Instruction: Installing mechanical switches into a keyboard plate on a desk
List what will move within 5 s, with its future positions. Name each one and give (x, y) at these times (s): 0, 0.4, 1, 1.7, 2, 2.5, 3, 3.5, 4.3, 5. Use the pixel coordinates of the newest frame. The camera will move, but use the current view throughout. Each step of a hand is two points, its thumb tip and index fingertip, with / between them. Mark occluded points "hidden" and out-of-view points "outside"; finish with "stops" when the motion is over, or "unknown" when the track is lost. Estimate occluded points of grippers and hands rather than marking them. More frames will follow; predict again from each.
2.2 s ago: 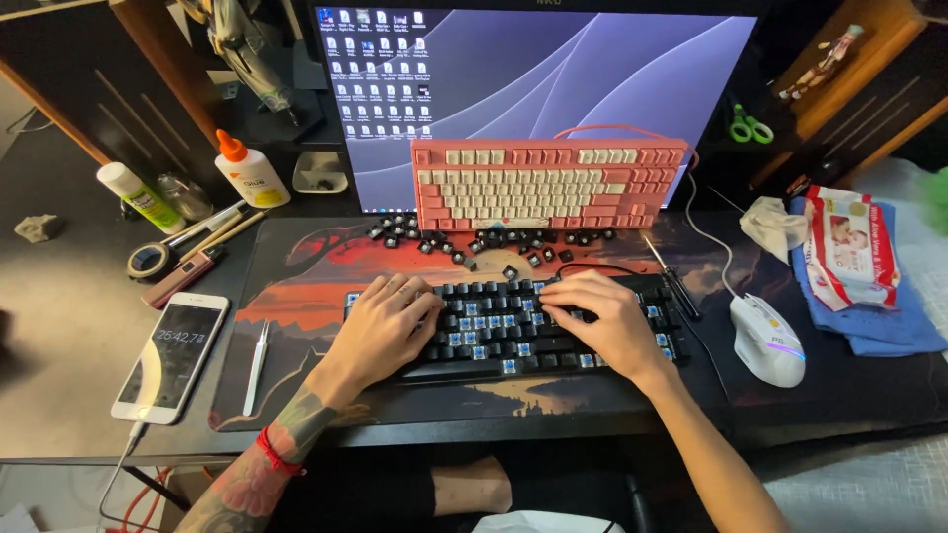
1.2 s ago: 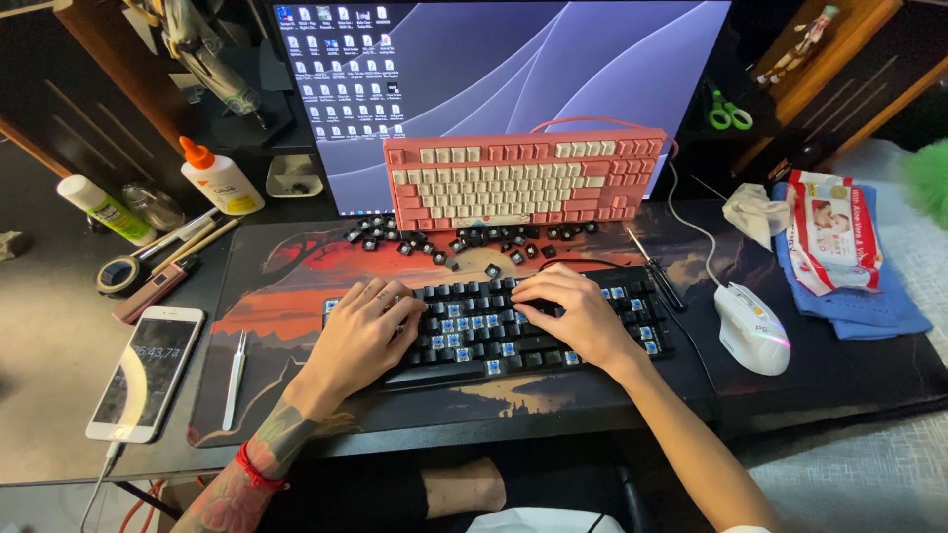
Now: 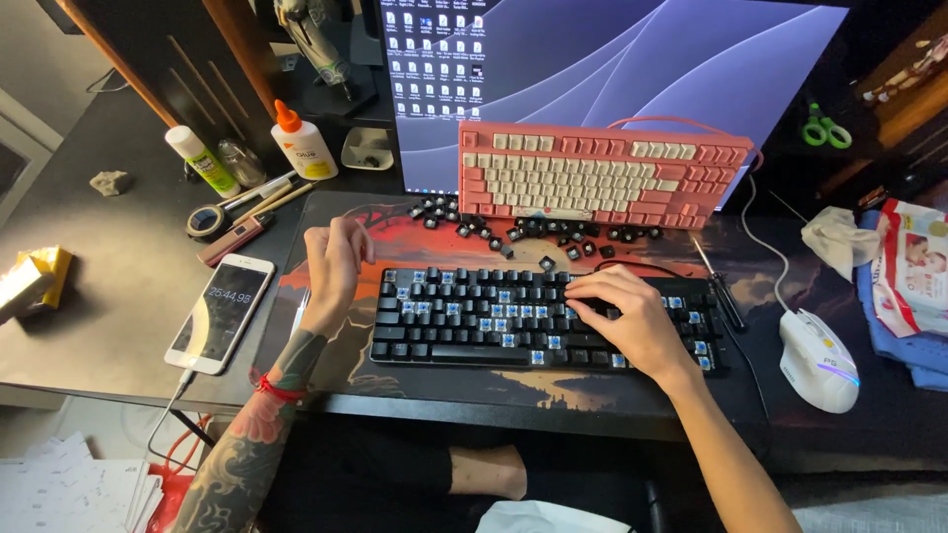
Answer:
black keycap: (570, 296) (595, 276) (648, 257) (664, 275) (692, 290) (689, 297) (690, 298) (713, 316) (686, 301) (676, 299)
left hand: (354, 221)/(359, 270) (328, 200)/(362, 268) (342, 212)/(371, 263) (315, 198)/(377, 260) (335, 197)/(377, 241) (351, 220)/(333, 198) (354, 220)/(336, 201) (356, 220)/(341, 209) (356, 223)/(344, 211) (369, 226)/(363, 212)
right hand: (572, 301)/(566, 297) (592, 280)/(590, 261) (644, 267)/(652, 237) (668, 281)/(666, 266) (695, 297)/(693, 273) (695, 305)/(687, 288) (697, 307)/(688, 294) (715, 325)/(711, 312) (687, 308)/(679, 300) (686, 308)/(679, 306)

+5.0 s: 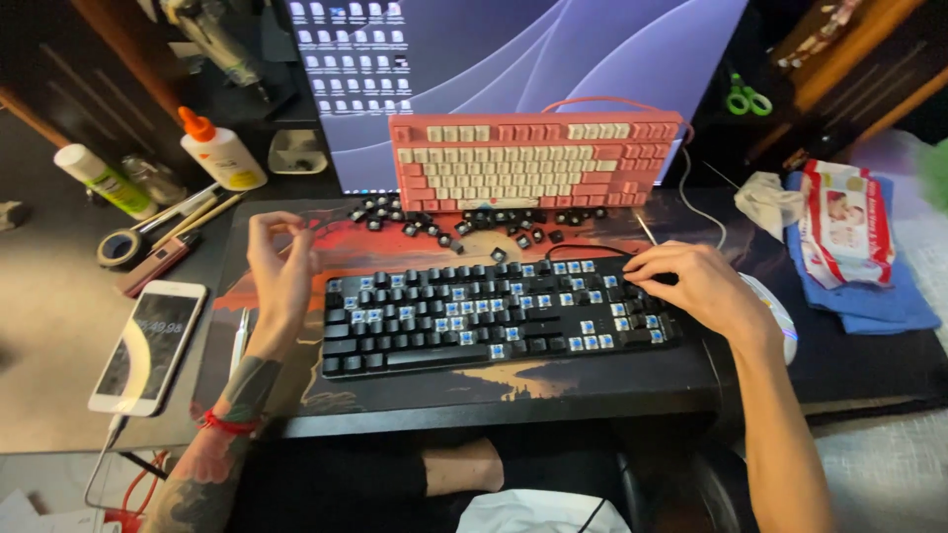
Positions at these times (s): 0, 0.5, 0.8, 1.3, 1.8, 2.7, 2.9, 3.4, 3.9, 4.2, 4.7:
black keycap: (458, 249) (458, 249) (456, 244) (433, 267) (429, 272) (554, 252) (567, 264) (566, 260) (563, 264) (562, 263) (578, 263)
left hand: (307, 234)/(299, 220) (338, 244)/(340, 233) (342, 253)/(349, 243) (422, 282)/(421, 263) (413, 274)/(424, 254) (426, 285)/(433, 273) (425, 288)/(432, 278) (428, 292)/(437, 284) stops
right hand: (637, 283)/(629, 282) (510, 262)/(502, 253) (462, 251)/(455, 241) (442, 267)/(421, 247) (431, 285)/(431, 258) (553, 262)/(548, 251) (572, 267)/(565, 256) (570, 264)/(561, 253) (569, 269)/(560, 259) (571, 267)/(562, 256) (584, 264)/(576, 254)

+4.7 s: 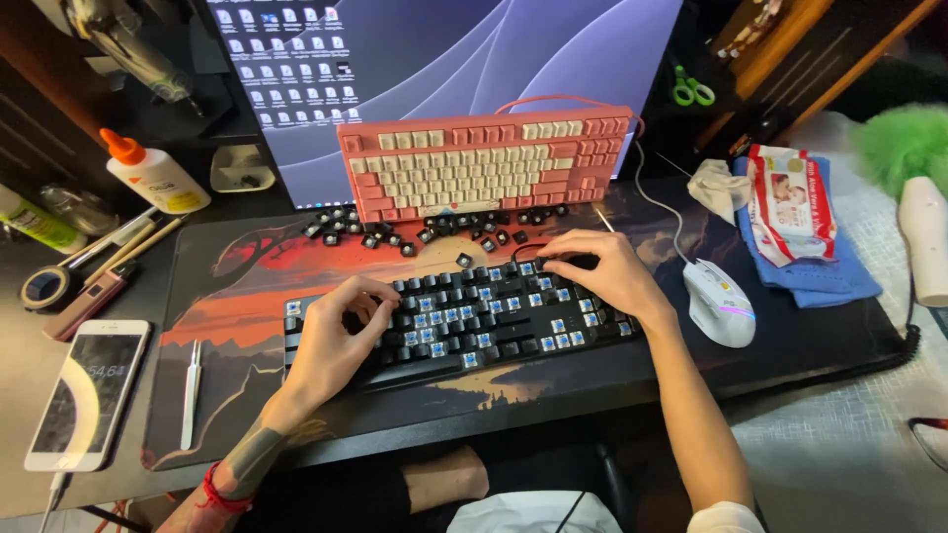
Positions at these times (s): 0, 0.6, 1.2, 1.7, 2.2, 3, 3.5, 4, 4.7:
black keycap: (464, 261) (464, 261) (464, 261) (426, 250) (404, 295) (451, 286) (464, 303) (460, 321) (451, 312)
left hand: (390, 304)/(400, 296) (393, 306)/(397, 298) (380, 298)/(385, 290) (366, 295)/(375, 277) (392, 301)/(399, 282) (390, 305)/(401, 300) (439, 365)/(439, 322) (442, 368)/(440, 320) (433, 352)/(431, 319)
right hand: (546, 263)/(538, 254) (544, 269)/(536, 256) (480, 257)/(478, 252) (431, 271)/(414, 239) (412, 306)/(390, 279) (456, 295)/(442, 275) (470, 308)/(458, 299) (471, 324)/(449, 310) (463, 312)/(459, 311)

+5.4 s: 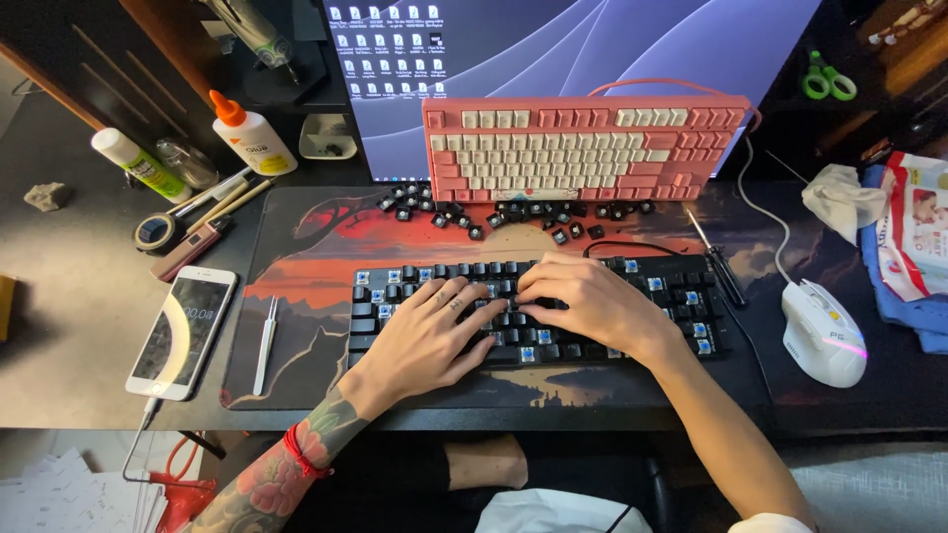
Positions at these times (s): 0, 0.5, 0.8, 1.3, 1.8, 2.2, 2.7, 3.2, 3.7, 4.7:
black keycap: (476, 232) (476, 232) (476, 232) (476, 232) (476, 232) (460, 236) (471, 277) (468, 276) (539, 249) (487, 285)
left hand: (494, 340)/(499, 308) (493, 341)/(502, 307) (493, 341)/(503, 307) (492, 341)/(500, 313) (493, 339)/(498, 311) (467, 299)/(477, 284) (464, 288)/(465, 269) (459, 284)/(460, 265) (443, 273)/(433, 279) (456, 300)/(475, 291)
right hand: (526, 307)/(524, 305) (523, 303)/(522, 304) (524, 304)/(520, 304) (524, 311)/(536, 316) (507, 271)/(513, 277) (465, 249)/(455, 231) (482, 278)/(470, 261) (477, 287)/(463, 268) (548, 254)/(541, 244) (490, 294)/(504, 300)

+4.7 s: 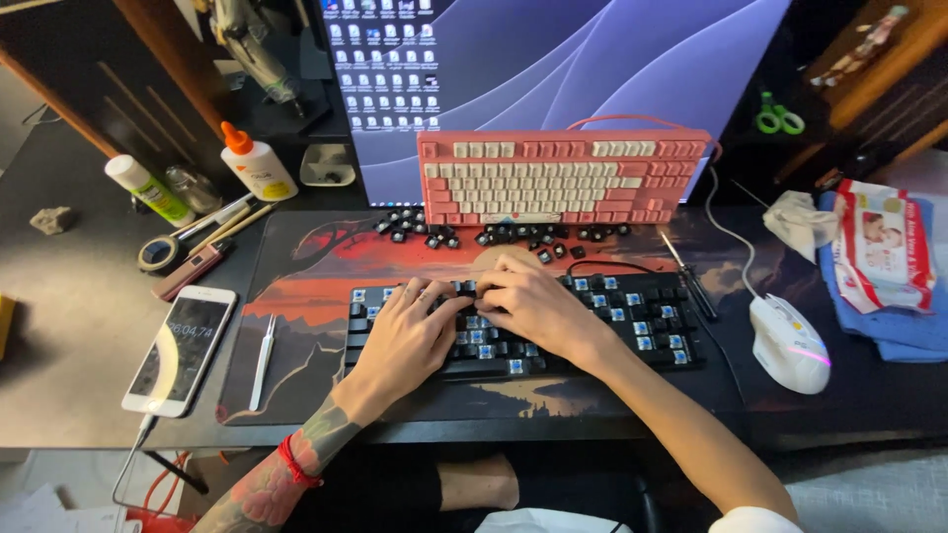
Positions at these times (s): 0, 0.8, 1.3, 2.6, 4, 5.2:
left hand: (448, 314)/(466, 306) (479, 317)/(480, 295) (486, 310)/(489, 289) (481, 309)/(486, 288) (478, 321)/(486, 293) (444, 296)/(446, 271)
right hand: (480, 309)/(493, 315) (761, 342)/(773, 298) (764, 342)/(762, 308) (768, 341)/(764, 304) (768, 316)/(765, 302) (453, 279)/(449, 254)

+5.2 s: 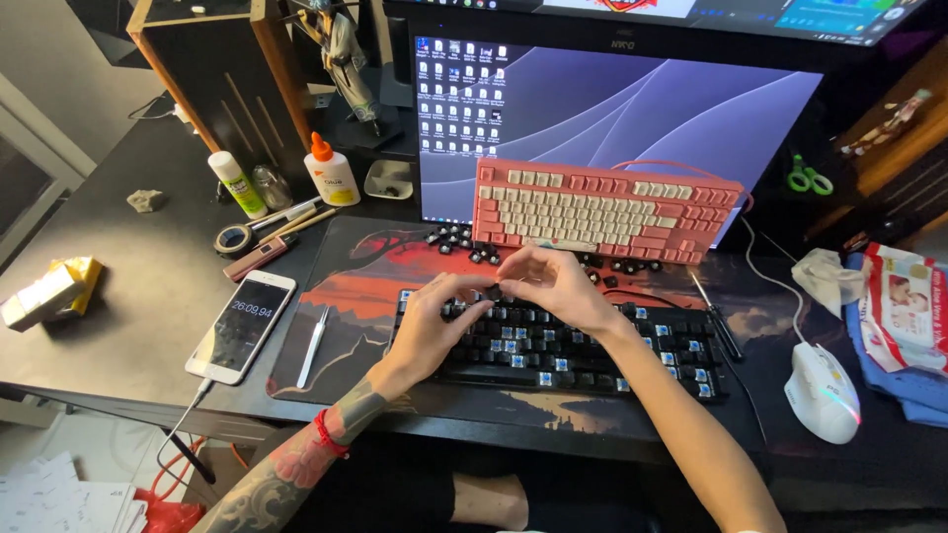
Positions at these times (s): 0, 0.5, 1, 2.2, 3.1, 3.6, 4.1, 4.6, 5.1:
black keycap: (492, 293) (490, 296) (486, 308) (540, 315) (546, 325) (550, 332) hidden hidden hidden
left hand: (488, 303)/(494, 280) (491, 303)/(488, 282) (491, 317)/(480, 302) (512, 335)/(528, 321) (528, 363)/(530, 329) (534, 374)/(536, 333) (527, 389)/(539, 332) (526, 391)/(536, 333) (518, 381)/(533, 309)
right hand: (498, 288)/(496, 266) (502, 304)/(494, 273) (491, 321)/(487, 297) (550, 320)/(544, 311) (554, 341)/(554, 338) (560, 337)/(565, 342) (637, 282)/(629, 274) (631, 280)/(620, 271) (638, 287)/(628, 257)

